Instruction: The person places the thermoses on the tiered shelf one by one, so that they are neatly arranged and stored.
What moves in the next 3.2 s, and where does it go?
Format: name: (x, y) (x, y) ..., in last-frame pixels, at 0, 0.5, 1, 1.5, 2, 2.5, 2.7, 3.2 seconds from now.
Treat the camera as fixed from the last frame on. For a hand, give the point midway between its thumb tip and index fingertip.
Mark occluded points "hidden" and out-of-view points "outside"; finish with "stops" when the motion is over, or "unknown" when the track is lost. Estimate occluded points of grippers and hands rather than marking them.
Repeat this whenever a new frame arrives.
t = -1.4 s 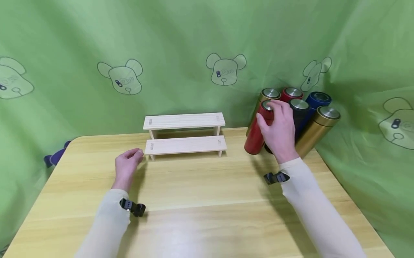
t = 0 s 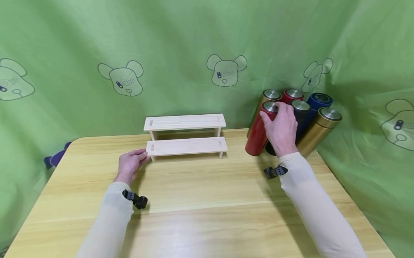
red thermos with steel lid: (261, 129) (262, 129) (261, 130) (256, 130) (256, 125) (252, 119) (252, 118) (247, 113)
right hand: (278, 108) (278, 109) (275, 108) (272, 105) (273, 98) (269, 93) (267, 92) (262, 85)

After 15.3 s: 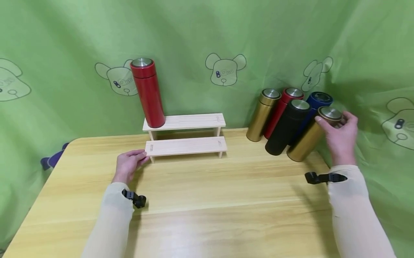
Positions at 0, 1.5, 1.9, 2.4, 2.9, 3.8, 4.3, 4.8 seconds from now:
gold thermos with steel lid: (314, 134) (315, 139) (311, 143) (296, 143) (279, 136) (267, 122) (255, 114) (244, 106)
right hand: (337, 114) (336, 117) (328, 120) (310, 120) (292, 115) (278, 100) (267, 89) (255, 79)

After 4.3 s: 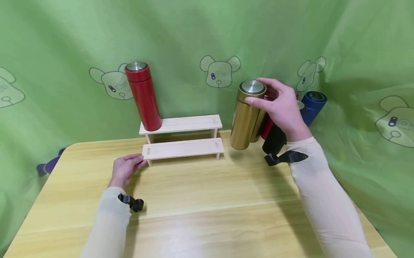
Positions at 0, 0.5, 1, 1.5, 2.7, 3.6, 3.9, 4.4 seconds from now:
gold thermos with steel lid: (246, 115) (236, 107) (218, 100) (207, 96) (183, 93) (177, 93) stops
right hand: (261, 90) (249, 80) (228, 73) (217, 69) (192, 64) (183, 67) stops

